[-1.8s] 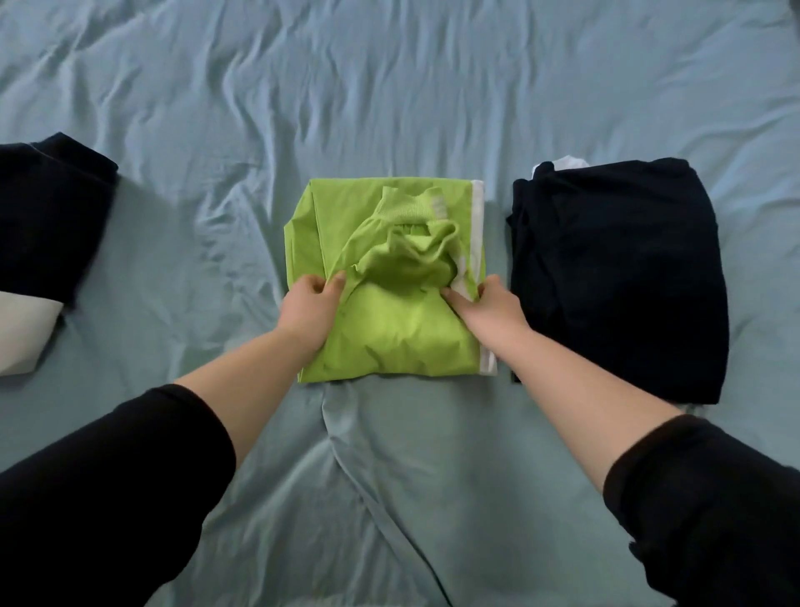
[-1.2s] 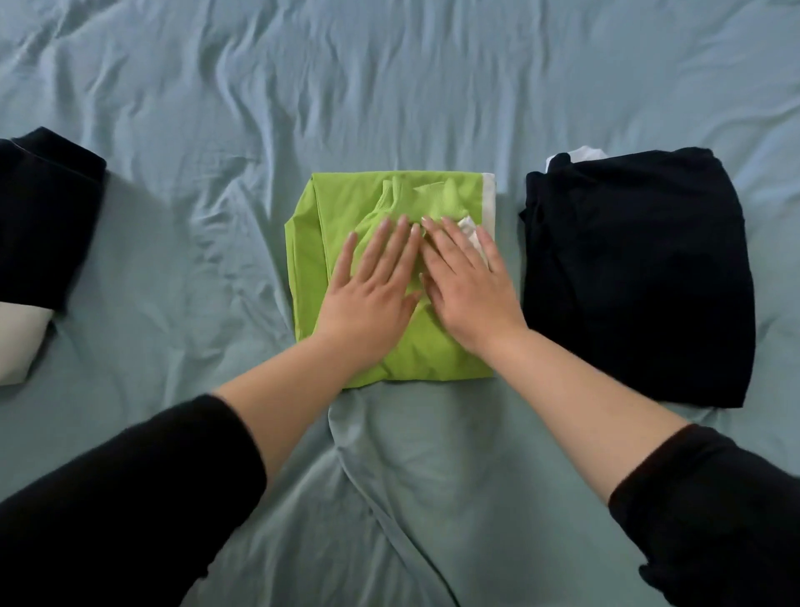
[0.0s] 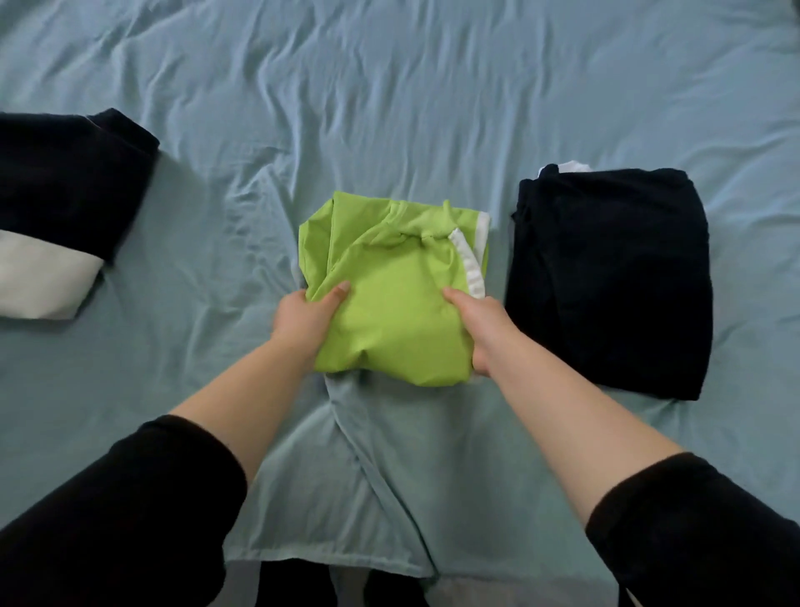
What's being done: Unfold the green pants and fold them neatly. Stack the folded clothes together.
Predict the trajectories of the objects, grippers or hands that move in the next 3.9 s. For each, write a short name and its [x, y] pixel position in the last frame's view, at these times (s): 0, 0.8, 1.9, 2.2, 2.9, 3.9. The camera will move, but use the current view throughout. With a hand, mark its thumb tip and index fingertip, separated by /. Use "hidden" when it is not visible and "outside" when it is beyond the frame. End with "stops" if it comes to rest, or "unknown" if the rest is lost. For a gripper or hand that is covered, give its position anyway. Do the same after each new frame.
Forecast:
lime green pants with white stripe: [394, 290] outside outside outside hidden hidden
folded black garment: [612, 280] [612, 280] [612, 280] [612, 280] [612, 280] [577, 281]
left hand: [346, 279]/[330, 288] outside [16, 285]/[11, 234] [246, 480]/[265, 451] [588, 433]/[603, 435] [620, 236]/[575, 249]
right hand: [438, 287]/[442, 295] [49, 194]/[52, 204] [119, 274]/[137, 272] [376, 513]/[360, 522] [746, 545]/[732, 544] [690, 254]/[643, 279]

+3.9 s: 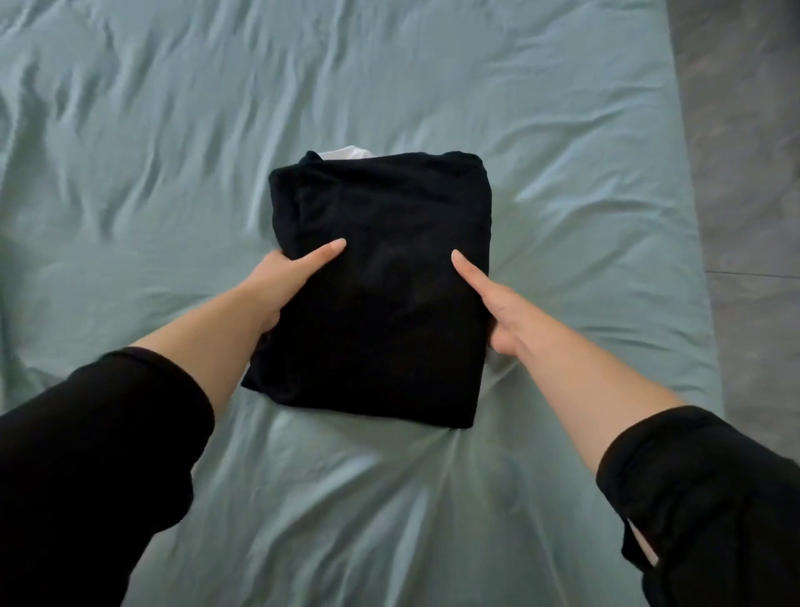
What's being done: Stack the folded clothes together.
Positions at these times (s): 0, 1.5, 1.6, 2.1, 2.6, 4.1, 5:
folded black garment: [379, 288] hidden hidden hidden hidden outside outside

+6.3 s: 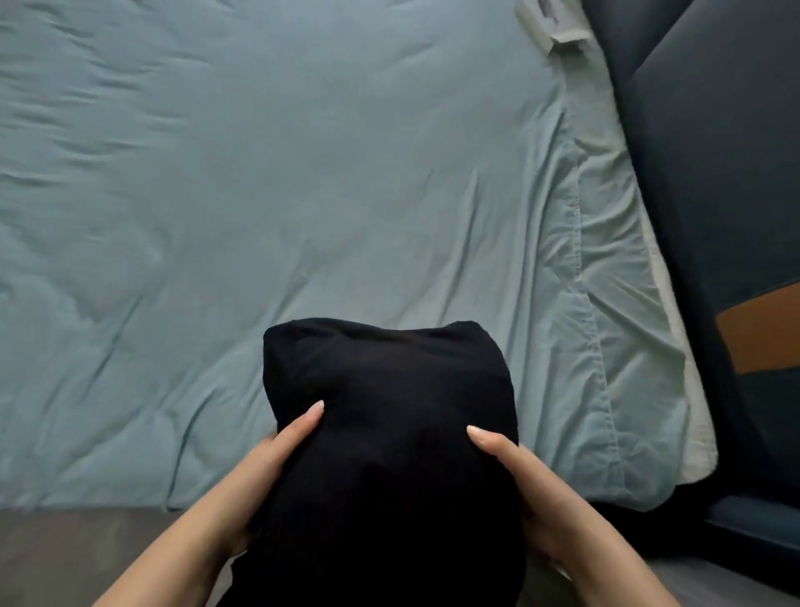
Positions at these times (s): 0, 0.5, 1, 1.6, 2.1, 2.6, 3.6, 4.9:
folded black garment: [390, 463] [392, 423] [378, 410] stops
right hand: [466, 433]/[440, 435] [460, 421]/[462, 411] [407, 411]/[417, 371] [411, 458]/[425, 428] outside outside outside outside

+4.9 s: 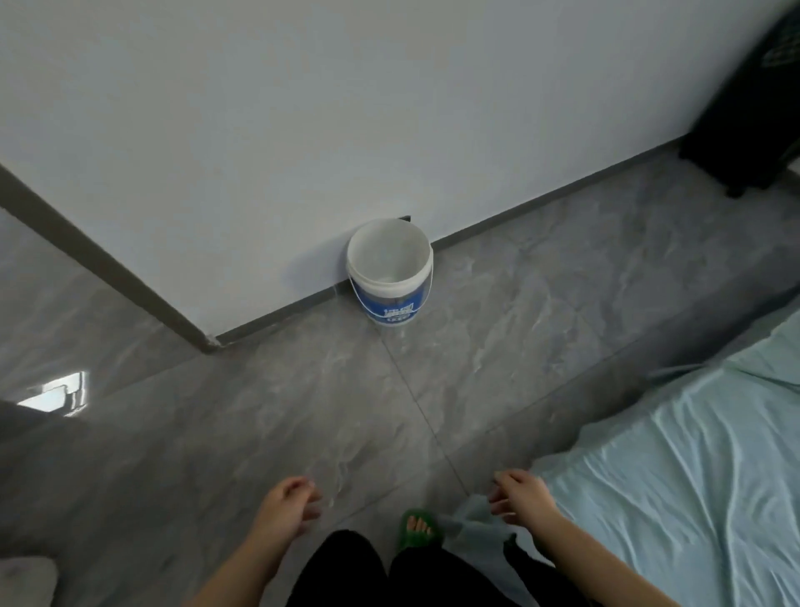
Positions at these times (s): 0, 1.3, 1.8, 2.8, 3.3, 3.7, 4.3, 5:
left hand: [311, 486]/[317, 486] [568, 206]/[570, 210] [656, 159]/[653, 167] outside outside outside outside outside
right hand: [497, 479]/[491, 490] [665, 290]/[656, 289] [758, 219]/[748, 218] outside outside outside outside outside

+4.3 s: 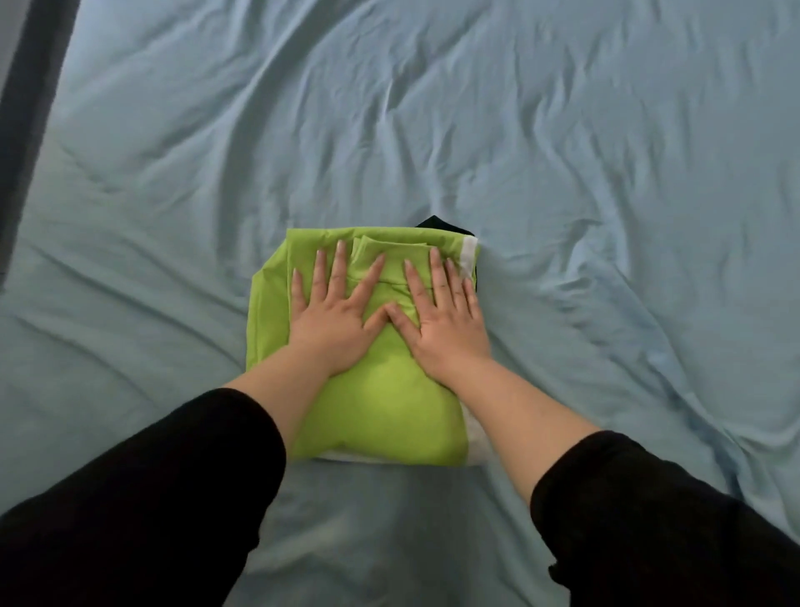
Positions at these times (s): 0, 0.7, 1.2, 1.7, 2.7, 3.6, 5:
lime green pants with white stripe: [369, 344] [369, 355] [383, 513] outside hidden hidden hidden
folded black and white garment: [440, 225] [441, 226] [463, 362] hidden hidden hidden hidden
left hand: [392, 300]/[378, 254] [332, 351]/[263, 350] [335, 511]/[316, 507] outside unknown
right hand: [393, 307]/[410, 259] [429, 359]/[439, 374] [445, 541]/[455, 516] outside unknown

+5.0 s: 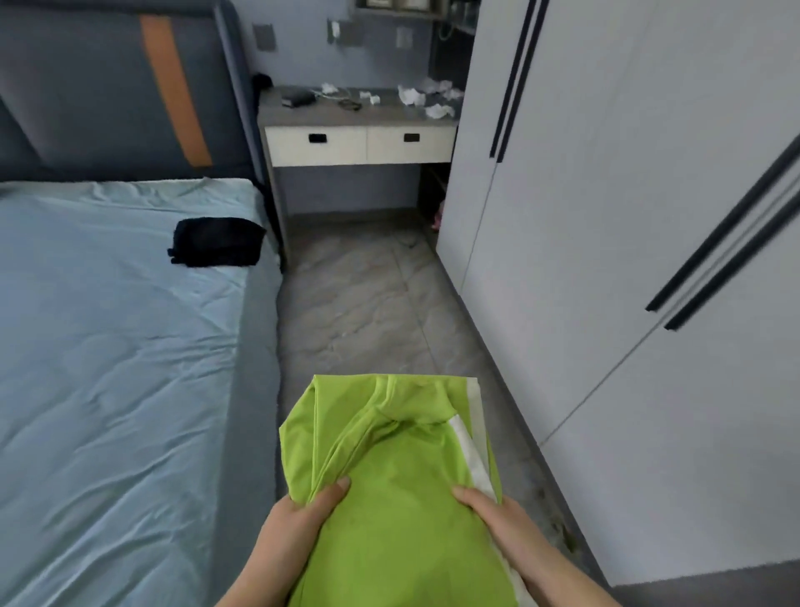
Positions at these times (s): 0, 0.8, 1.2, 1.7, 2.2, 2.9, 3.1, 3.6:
lime green pants with white stripe: [394, 498] [293, 260] [277, 213] [248, 183] [215, 183] [204, 201] [217, 228] [211, 227]
left hand: [349, 481]/[339, 486] [259, 247]/[260, 257] [248, 204]/[249, 216] [225, 178]/[227, 189] [194, 181]/[197, 196] [195, 205]/[198, 217] [210, 233]/[210, 249] [209, 226]/[191, 230]
right hand: [451, 492]/[451, 487] [324, 254]/[331, 266] [301, 207]/[307, 221] [264, 171]/[274, 186] [228, 171]/[232, 180] [203, 186]/[211, 200] [212, 211]/[221, 222] [208, 225]/[195, 228]

